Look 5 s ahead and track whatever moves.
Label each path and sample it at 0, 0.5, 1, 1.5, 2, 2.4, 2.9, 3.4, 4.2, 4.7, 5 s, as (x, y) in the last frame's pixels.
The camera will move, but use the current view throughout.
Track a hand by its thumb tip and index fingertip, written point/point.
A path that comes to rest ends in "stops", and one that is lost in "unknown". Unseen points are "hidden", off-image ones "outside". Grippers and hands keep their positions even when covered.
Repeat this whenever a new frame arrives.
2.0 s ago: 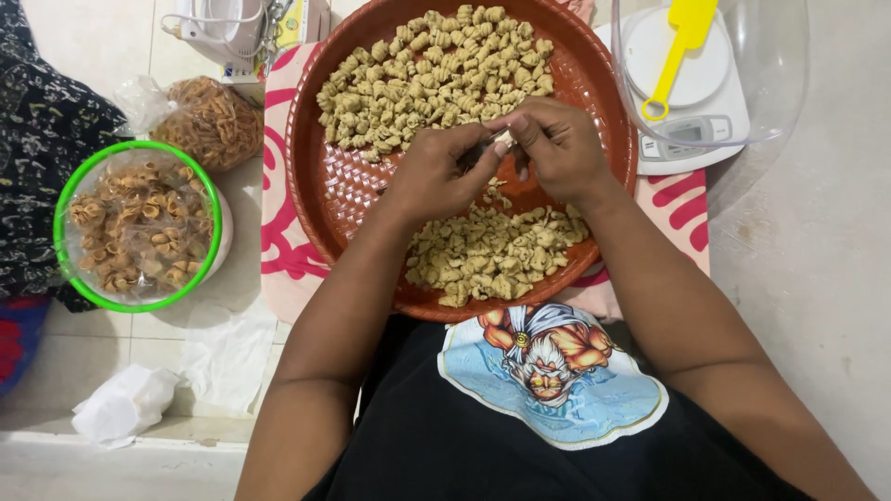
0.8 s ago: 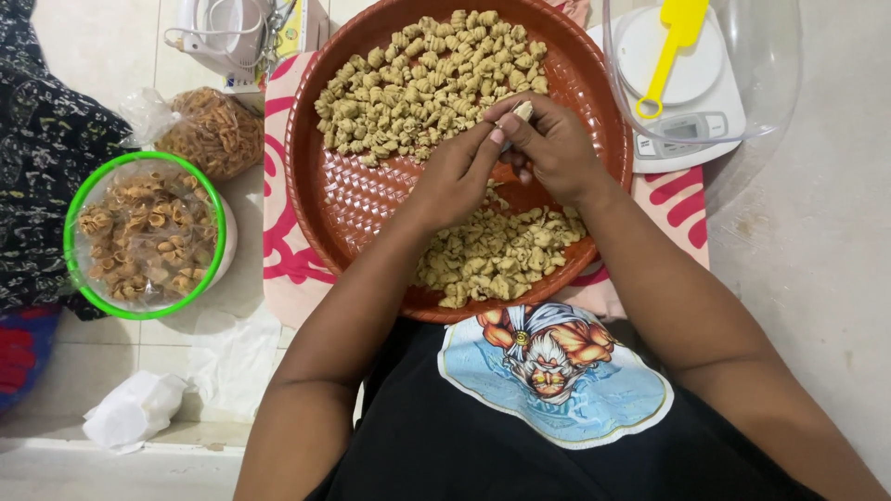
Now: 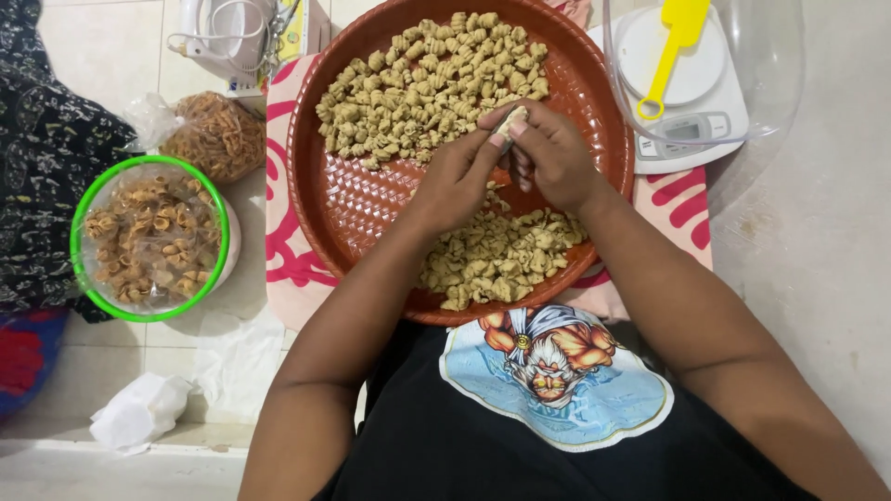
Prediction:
metal fork: (504, 136) (502, 136) (500, 136) (498, 135) (471, 116) (470, 107) (471, 111) (473, 117) (474, 128) stops
small beige dough piece: (514, 121) (520, 134) (522, 139) (505, 121) (480, 91) (475, 86) (479, 93) (481, 97) (489, 119) (484, 123) (488, 114)
left hand: (495, 136)/(512, 167) (517, 146)/(507, 186) (508, 140)/(500, 196) (498, 136)/(492, 174) (466, 123)/(484, 119) (465, 113)/(486, 122) (465, 111)/(480, 139) (464, 120)/(485, 136) (480, 130)/(471, 168) (461, 122)/(474, 167) (474, 130)/(478, 159)
right hand: (517, 124)/(489, 117) (535, 107)/(496, 128) (531, 107)/(500, 141) (548, 108)/(493, 93) (526, 113)/(522, 63) (519, 119)/(513, 73) (516, 120)/(500, 88) (514, 119)/(497, 95) (517, 139)/(517, 103) (515, 146)/(491, 111) (507, 145)/(497, 107)

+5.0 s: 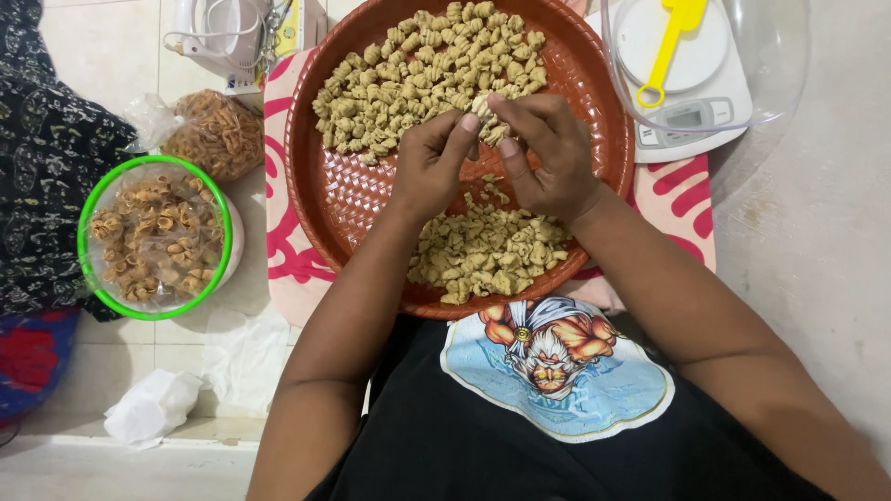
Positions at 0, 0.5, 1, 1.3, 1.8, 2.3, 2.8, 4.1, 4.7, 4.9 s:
metal fork: (471, 125) (488, 130) (481, 120) (427, 94) (424, 94) (425, 98) (434, 100) (507, 158) (497, 157) (493, 161)
small beige dough piece: (483, 106) (503, 120) (512, 103) (514, 105) (548, 90) (557, 85) stops
small beige dough piece: hidden hidden hidden hidden hidden hidden (541, 237) (534, 160) stops
left hand: (471, 122)/(476, 152) (480, 127)/(479, 167) (464, 114)/(472, 154) (407, 93)/(434, 124) (401, 94)/(432, 123) (406, 98)/(435, 125) (413, 102)/(440, 132) (538, 192)/(511, 167) (503, 160)/(503, 152) (499, 166)/(503, 159)
right hand: (505, 137)/(493, 97) (496, 132)/(512, 108) (515, 111)/(524, 97) (521, 115)/(527, 110) (558, 99)/(565, 89) (535, 154)/(557, 102) (549, 238)/(531, 210) (553, 150)/(534, 149) (542, 165)/(536, 146) (539, 165)/(529, 144)

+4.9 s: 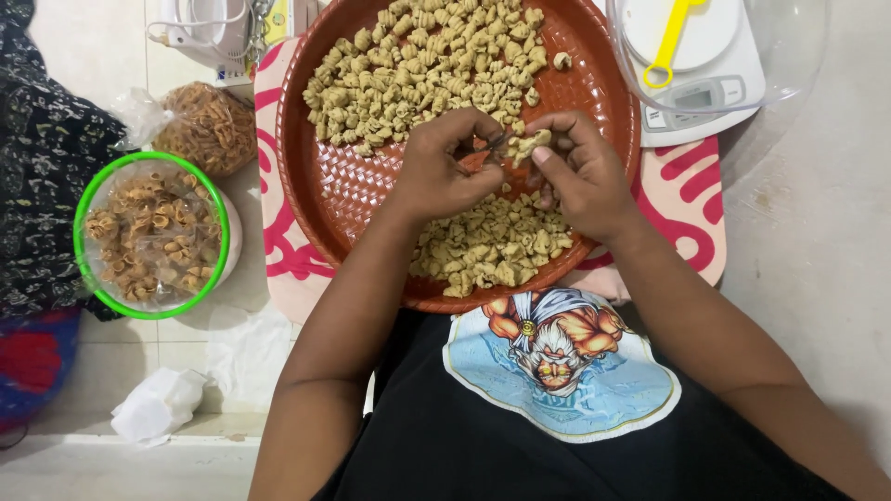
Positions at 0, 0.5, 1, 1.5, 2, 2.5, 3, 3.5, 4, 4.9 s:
metal fork: (491, 145) (488, 163) (493, 166) (490, 151) (492, 153) (489, 147) (484, 138) (492, 152) (492, 156) (484, 169)
small beige dough piece: (529, 145) (530, 151) (534, 163) (525, 141) (521, 139) (519, 146) (522, 137) (533, 144) (534, 141) (526, 141)
left hand: (498, 150)/(502, 142) (516, 163)/(511, 145) (511, 169)/(515, 156) (503, 145)/(505, 137) (509, 142)/(513, 123) (499, 136)/(512, 133) (502, 134)/(508, 130) (522, 151)/(520, 139) (515, 151)/(513, 130) (517, 153)/(515, 138)
right hand: (540, 147)/(530, 125) (550, 148)/(531, 137) (553, 156)/(525, 148) (541, 140)/(547, 121) (534, 143)/(532, 125) (530, 147)/(529, 139) (549, 122)/(540, 117) (550, 120)/(539, 132) (539, 131)/(531, 140) (527, 149)/(536, 141)

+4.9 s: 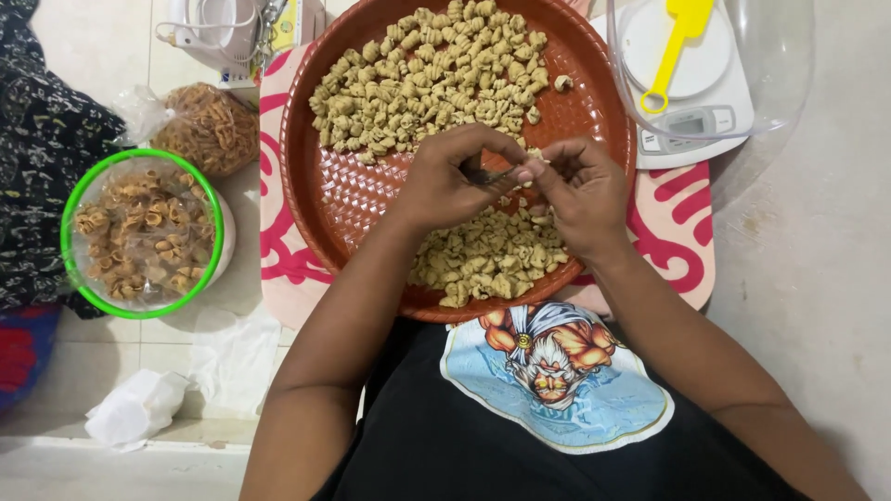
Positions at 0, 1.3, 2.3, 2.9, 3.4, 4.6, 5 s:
metal fork: (493, 181) (501, 176) (477, 151) (474, 151) (478, 157) stops
small beige dough piece: (533, 156) (536, 154) (513, 132) (512, 142) (516, 141) (515, 138) (528, 145)
left hand: (525, 167)/(525, 152) (523, 164)/(523, 154) (499, 135)/(500, 120) (499, 140)/(507, 131) (503, 144)/(510, 131) (504, 143)/(512, 138) (507, 149)/(515, 149)
right hand: (533, 164)/(541, 156) (552, 148)/(549, 141) (520, 148)/(518, 128) (521, 147)/(523, 122) (526, 148)/(522, 136) (518, 151)/(522, 126) (545, 140)/(530, 134)

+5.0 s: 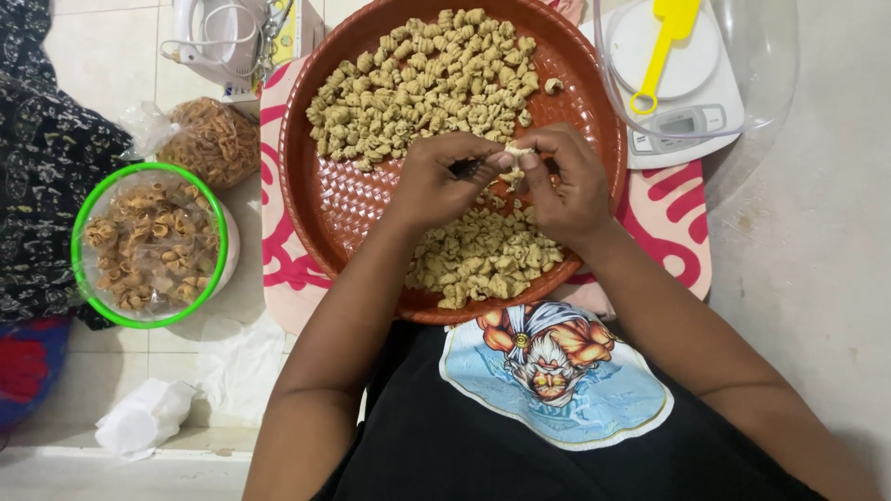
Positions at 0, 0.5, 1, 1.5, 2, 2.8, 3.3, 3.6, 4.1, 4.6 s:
metal fork: (466, 167) (468, 174) (466, 170) (469, 164) (479, 186) (479, 170) (493, 131) (496, 137) (486, 131) (487, 141)
small beige dough piece: (517, 152) (517, 153) (511, 152) (515, 149) (518, 152) (542, 146) (537, 139) (540, 141) hidden hidden
left hand: (497, 156)/(504, 156) (504, 162)/(505, 155) (499, 157)/(505, 153) (506, 152)/(507, 138) (508, 157)/(515, 152) (496, 178)/(491, 149) (466, 140)/(489, 129) (472, 147)/(492, 133) (464, 138)/(482, 127) (462, 144)/(490, 141)
right hand: (531, 147)/(518, 141) (527, 148)/(515, 134) (527, 152)/(522, 132) (532, 149)/(518, 138) (536, 150)/(533, 145) (561, 139)/(541, 171) (553, 136)/(521, 121) (535, 138)/(530, 128) (567, 138)/(538, 126) (567, 138)/(543, 155)

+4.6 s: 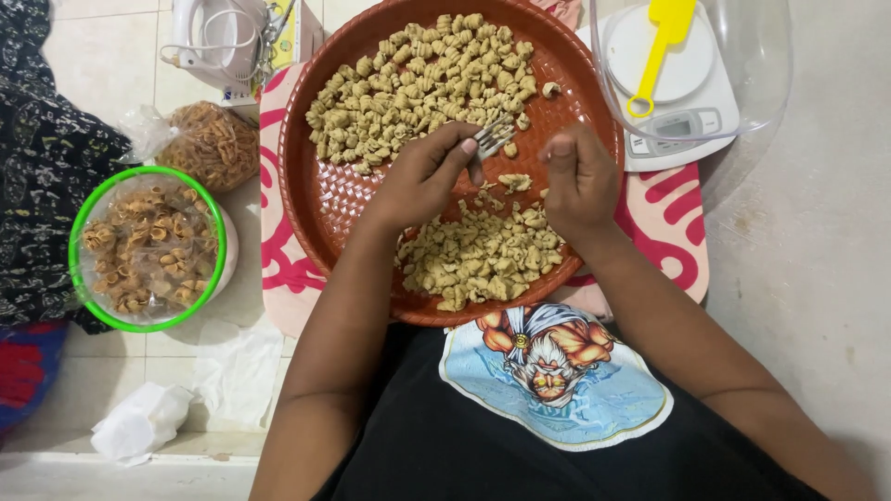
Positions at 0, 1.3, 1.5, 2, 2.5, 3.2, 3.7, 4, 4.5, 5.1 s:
metal fork: (487, 141) (494, 166) (495, 164) (497, 163) (494, 157) (487, 143) (485, 147) (489, 152) (487, 166) (485, 161)
small beige dough piece: hidden (558, 151) (544, 141) (548, 146) (538, 137) (512, 169) (535, 131) (510, 144) (493, 161) (496, 157)
left hand: (462, 144)/(490, 141) (474, 166)/(499, 169) (472, 162)/(499, 163) (475, 164)/(499, 167) (477, 164)/(496, 165) (465, 143)/(490, 147) (477, 149)/(490, 148) (480, 155)/(488, 160) (480, 162)/(490, 173) (487, 165)/(491, 176)
right hand: (567, 138)/(543, 155) (551, 146)/(530, 131) (550, 150)/(536, 112) (548, 141)/(535, 146) (544, 145)/(532, 112) (499, 166)/(507, 150) (533, 133)/(529, 128) (511, 148)/(507, 119) (500, 166)/(498, 153) (498, 163)/(497, 146)

